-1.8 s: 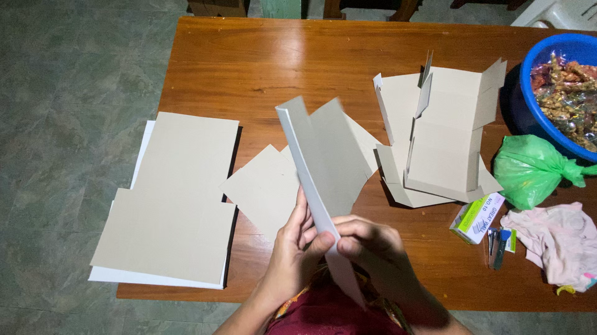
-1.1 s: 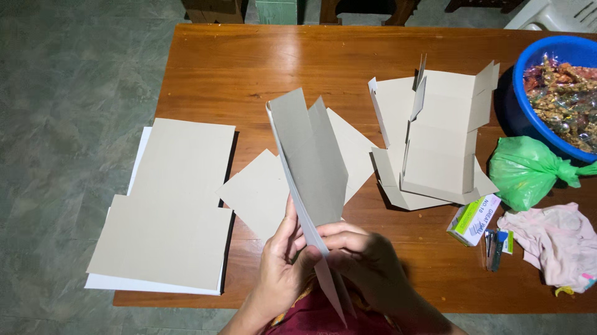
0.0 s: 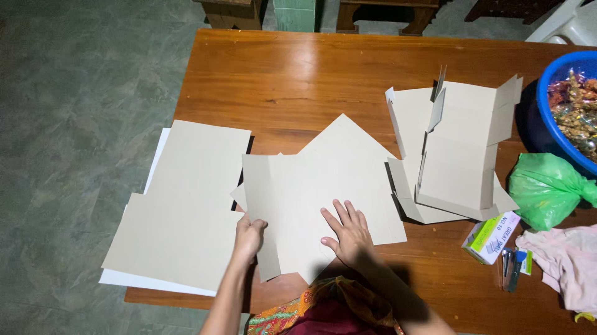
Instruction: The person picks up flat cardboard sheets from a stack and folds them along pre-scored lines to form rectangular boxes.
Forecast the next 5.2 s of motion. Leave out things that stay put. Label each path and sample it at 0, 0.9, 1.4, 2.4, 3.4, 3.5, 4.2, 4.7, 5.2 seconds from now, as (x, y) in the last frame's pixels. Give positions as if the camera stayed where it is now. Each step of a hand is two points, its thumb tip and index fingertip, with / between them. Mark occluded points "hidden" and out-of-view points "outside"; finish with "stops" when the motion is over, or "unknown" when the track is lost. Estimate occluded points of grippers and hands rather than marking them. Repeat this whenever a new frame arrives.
white and grey cardboard box blank: (322, 209) (330, 199) (331, 200) (335, 196) (336, 200) (336, 200) (299, 183) (302, 202) (360, 230)
left hand: (265, 220)/(268, 209) (302, 163)/(286, 140) (302, 177)/(287, 163) (331, 213)/(326, 199) (317, 179)/(319, 173) (317, 197)/(317, 191) (294, 215)/(299, 199) (251, 247)/(263, 224) (335, 268)/(319, 194)
right hand: (322, 238)/(324, 208) (330, 237)/(323, 207) (323, 238)/(327, 211) (363, 203)/(336, 196) (354, 213)/(365, 187) (353, 216)/(362, 189) (327, 239)/(320, 211) (383, 216)/(376, 192) (342, 258)/(330, 234)

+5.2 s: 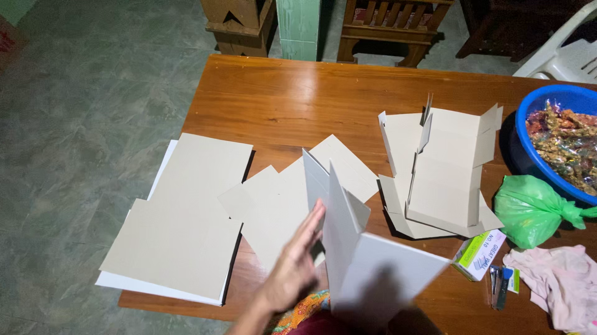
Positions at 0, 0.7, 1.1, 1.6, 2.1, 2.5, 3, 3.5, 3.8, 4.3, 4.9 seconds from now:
white and grey cardboard box blank: (354, 244) (334, 192) (340, 201) (367, 209) (328, 194) (320, 182) (320, 195) (318, 192) (318, 195) (332, 182) (337, 289)
left hand: (329, 276)/(316, 207) (299, 209)/(301, 206) (286, 198)/(303, 204) (311, 231)/(268, 192) (295, 219)/(312, 216) (297, 228)/(296, 203) (300, 251)/(300, 251) (337, 260)/(328, 229) (330, 263)/(324, 231) (319, 230)/(305, 228) (303, 264)/(308, 243)
right hand: (337, 273)/(327, 250) (318, 238)/(314, 262) (321, 251)/(316, 264) (366, 238)/(360, 232) (344, 217)/(349, 205) (333, 221)/(334, 218) (332, 254)/(335, 255) (334, 256)/(341, 240) (336, 254)/(355, 248) (354, 214)/(357, 197) (334, 268)/(339, 228)

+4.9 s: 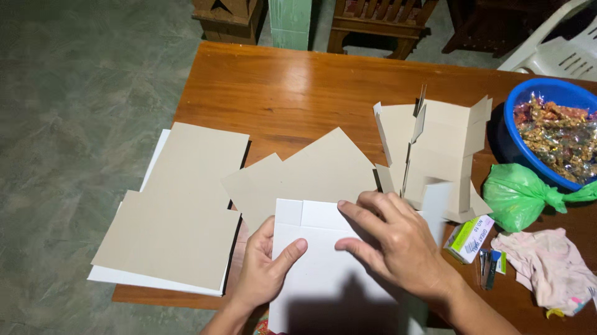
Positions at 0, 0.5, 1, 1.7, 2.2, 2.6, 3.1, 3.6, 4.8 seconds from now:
white and grey cardboard box blank: (340, 265) (332, 286) (332, 280) (344, 278) (351, 280) (342, 268) (341, 253) (358, 240) (372, 244)
left hand: (305, 242)/(310, 222) (312, 246)/(304, 233) (299, 246)/(284, 238) (280, 235)/(281, 206) (293, 231)/(296, 209) (293, 236)/(290, 240) (317, 225)/(318, 226) (319, 235)/(322, 222) (351, 174)/(350, 177)
right hand: (339, 244)/(344, 205) (334, 264)/(344, 252) (363, 263)/(358, 207) (367, 245)/(387, 253) (365, 253)/(384, 257) (355, 246)/(372, 242) (414, 199)/(422, 179) (392, 184)/(374, 189) (418, 231)/(415, 221)

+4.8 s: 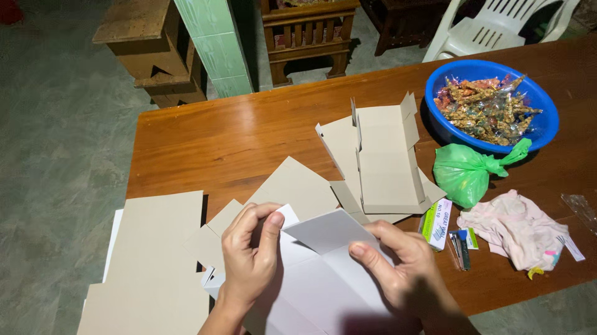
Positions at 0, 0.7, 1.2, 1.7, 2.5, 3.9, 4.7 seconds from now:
white and grey cardboard box blank: (317, 274) (341, 275) (329, 263) (326, 271) (299, 234) (295, 296) (297, 315)
left hand: (280, 214)/(282, 216) (322, 260)/(315, 271) (292, 242)/(271, 220) (319, 255)/(314, 220) (225, 221)/(231, 227) (260, 285)/(264, 263) (262, 292)/(268, 273)
right hand: (355, 248)/(352, 238) (364, 239)/(361, 234) (352, 238)/(345, 231) (340, 257)/(335, 243) (380, 224)/(417, 166) (318, 289)/(305, 252) (301, 311)/(286, 258)

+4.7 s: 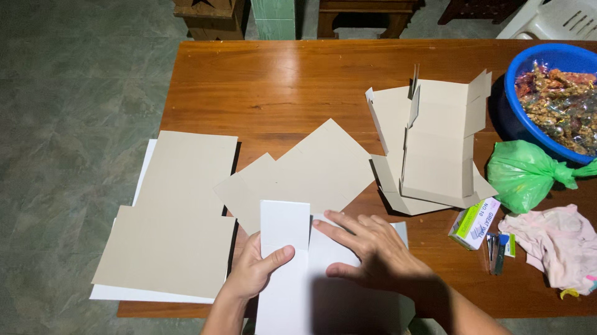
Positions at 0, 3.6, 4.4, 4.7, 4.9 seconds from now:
white and grey cardboard box blank: (322, 277) (338, 237) (336, 242) (345, 266) (343, 295)
left hand: (290, 248)/(296, 230) (311, 226)/(314, 221) (318, 236)/(318, 225) (325, 240)/(330, 236) (329, 246)/(335, 242)
right hand: (328, 275)/(320, 220) (370, 254)/(387, 257) (356, 252)/(371, 247) (364, 261)/(376, 254) (371, 265)/(382, 257)

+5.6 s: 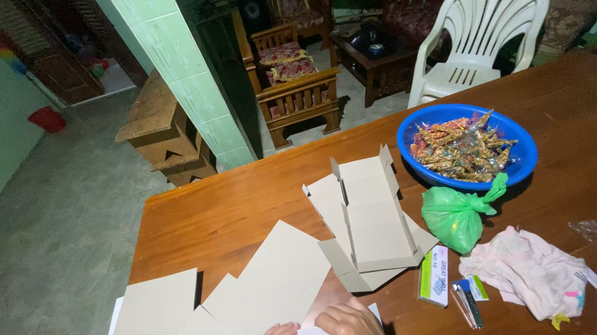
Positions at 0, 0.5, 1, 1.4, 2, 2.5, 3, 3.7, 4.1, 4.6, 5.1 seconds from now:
white and grey cardboard box blank: (312, 330) outside outside outside outside outside outside (374, 208) stops
white and grey cardboard box blank: (266, 288) (266, 288) (266, 288) (266, 288) (266, 288) (266, 288) (266, 288) (276, 303) (277, 283) (287, 282) (286, 282)
left hand: outside outside outside/(273, 327) (300, 329)/(301, 324) outside outside outside/(240, 325) outside (244, 320)/(245, 312) (271, 289)/(246, 274) (278, 300)/(244, 290)
right hand: (324, 331)/(327, 325) (337, 333)/(346, 321) (346, 334)/(334, 320) outside outside/(353, 334) outside (418, 318)/(418, 311) (331, 309)/(330, 290) outside (289, 326)/(293, 334) (292, 326)/outside

